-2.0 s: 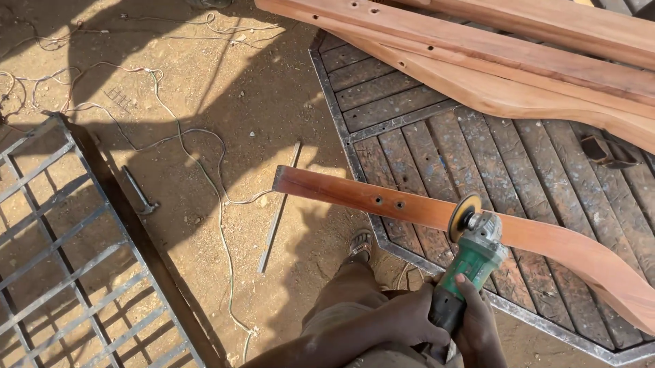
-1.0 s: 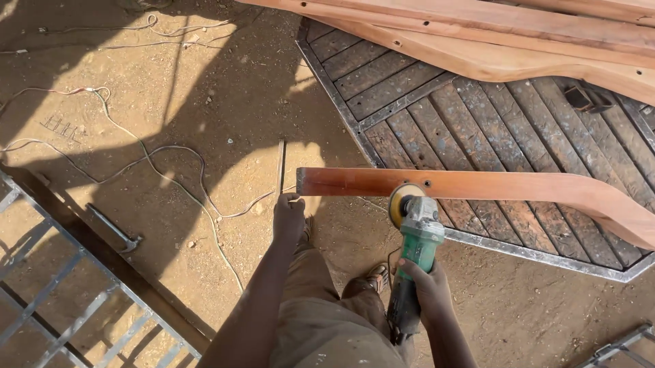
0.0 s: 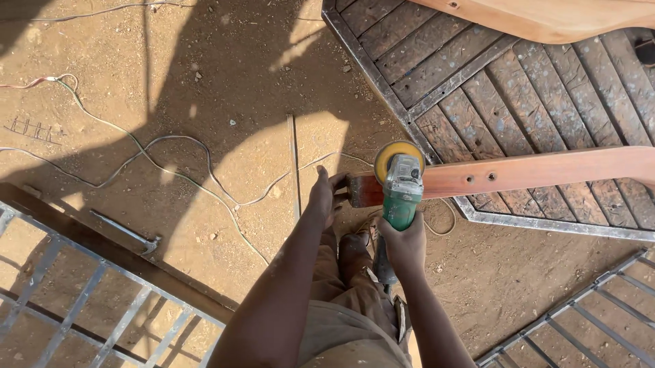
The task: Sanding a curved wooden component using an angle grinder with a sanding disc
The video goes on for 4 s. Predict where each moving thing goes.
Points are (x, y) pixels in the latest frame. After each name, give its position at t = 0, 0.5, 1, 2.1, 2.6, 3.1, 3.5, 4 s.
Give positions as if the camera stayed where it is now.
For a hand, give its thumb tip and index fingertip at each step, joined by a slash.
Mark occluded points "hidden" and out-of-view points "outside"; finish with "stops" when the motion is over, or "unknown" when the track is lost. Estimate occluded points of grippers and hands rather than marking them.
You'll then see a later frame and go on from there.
right hand: (378, 219)/(400, 216) (376, 226)/(402, 223) (397, 234)/(420, 233) (412, 244)/(436, 243) (405, 256)/(431, 251) (379, 265)/(402, 253) (429, 261)/(455, 262) (407, 266)/(433, 258)

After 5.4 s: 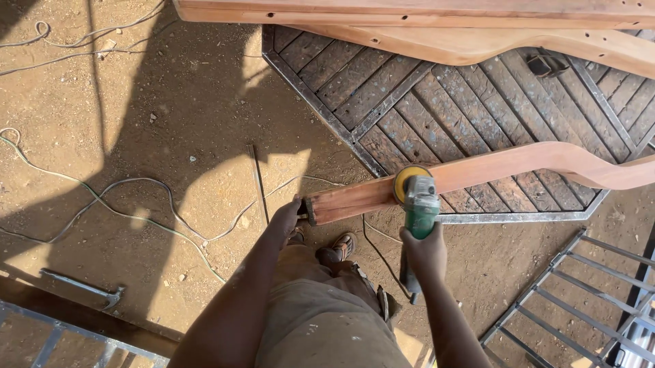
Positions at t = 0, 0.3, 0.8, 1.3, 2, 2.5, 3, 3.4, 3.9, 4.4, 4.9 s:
left hand: (298, 194)/(302, 205) (284, 196)/(304, 203) (327, 205)/(309, 201) (322, 205)/(308, 208) (317, 207)/(310, 210) (316, 204)/(301, 206) (316, 205)/(306, 207) (314, 204)/(305, 209) (315, 206)/(306, 205) (310, 203)/(303, 202) (311, 202)/(302, 200)
right hand: (399, 233)/(424, 228) (353, 246)/(373, 220) (495, 192)/(523, 192) (428, 222)/(448, 205) (495, 220)/(515, 217) (428, 248)/(445, 218) (459, 240)/(481, 228) (432, 255)/(450, 229) (421, 249)/(443, 229) (450, 243)/(474, 230) (393, 255)/(408, 228)

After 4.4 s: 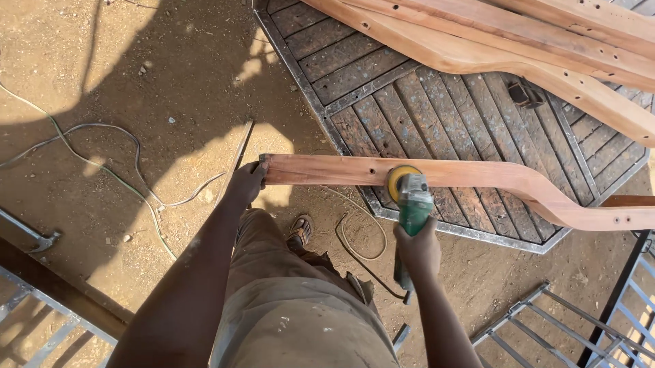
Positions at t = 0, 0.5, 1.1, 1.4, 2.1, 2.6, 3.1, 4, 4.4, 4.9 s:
left hand: (265, 164)/(261, 165) (266, 162)/(261, 162) (268, 164)/(263, 163) (264, 171)/(265, 185) (388, 209)/(370, 213) (313, 191)/(304, 203) (334, 212)/(326, 220) (315, 225)/(306, 229) (375, 224)/(365, 225) (297, 191)/(289, 193)
right hand: (394, 227)/(422, 221) (331, 221)/(354, 200) (423, 207)/(453, 207) (329, 214)/(353, 195) (378, 197)/(387, 196) (291, 208)/(320, 184) (328, 228)/(346, 207) (323, 234)/(338, 212) (405, 221)/(436, 213) (352, 216)/(370, 189)

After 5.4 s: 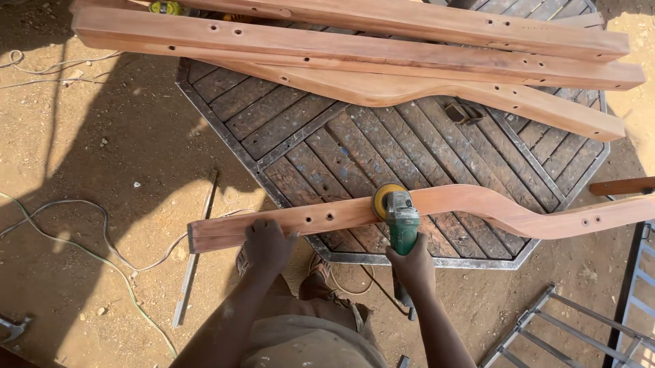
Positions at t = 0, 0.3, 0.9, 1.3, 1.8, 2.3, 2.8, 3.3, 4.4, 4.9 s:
left hand: (292, 233)/(274, 229) (299, 224)/(275, 221) (299, 223)/(276, 219) (297, 231)/(274, 219) (298, 232)/(275, 218) (297, 235)/(272, 224) (293, 235)/(261, 221) stops
right hand: (386, 249)/(414, 238) (479, 234)/(486, 231) (419, 241)/(440, 225) (440, 233)/(462, 227) (511, 227)/(535, 236) (389, 259)/(398, 233) (508, 251)/(532, 256) (401, 262)/(421, 240) (386, 275)/(397, 242) (491, 252)/(511, 253)

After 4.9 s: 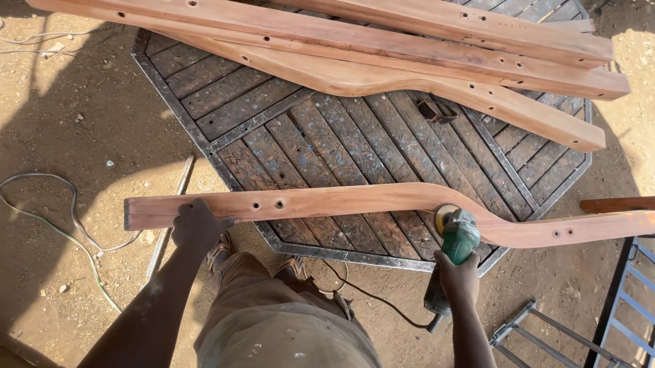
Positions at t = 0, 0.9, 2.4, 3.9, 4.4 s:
right hand: (438, 254)/(462, 258) (463, 247)/(489, 257) (345, 235)/(361, 208) (447, 240)/(471, 244) (342, 265)/(362, 240)

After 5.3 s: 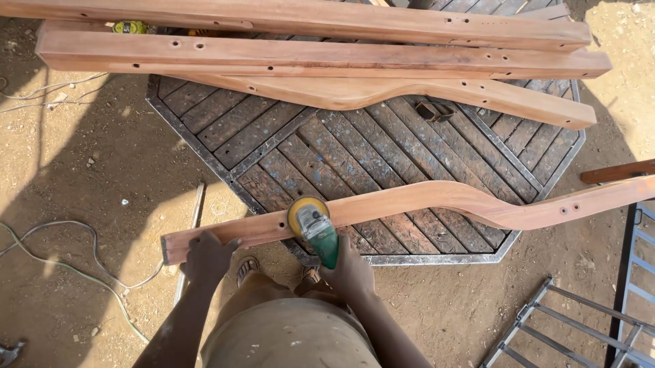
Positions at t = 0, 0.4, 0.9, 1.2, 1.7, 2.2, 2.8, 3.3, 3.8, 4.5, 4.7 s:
left hand: (242, 239)/(213, 240) (206, 242)/(171, 244) (206, 241)/(169, 241) (203, 237)/(169, 243) (205, 235)/(168, 244) (204, 237)/(168, 244) (201, 238)/(168, 242) (200, 241)/(173, 241) (167, 257)/(162, 257) (158, 265)/(166, 255) (159, 265)/(169, 254)
right hand: (324, 267)/(340, 242) (391, 241)/(416, 236) (342, 242)/(363, 231) (325, 260)/(341, 235) (376, 253)/(402, 242) (344, 273)/(367, 263) (302, 284)/(319, 251) (393, 258)/(418, 258) (266, 259)/(289, 234) (320, 265)/(352, 261) (267, 278)/(295, 269)

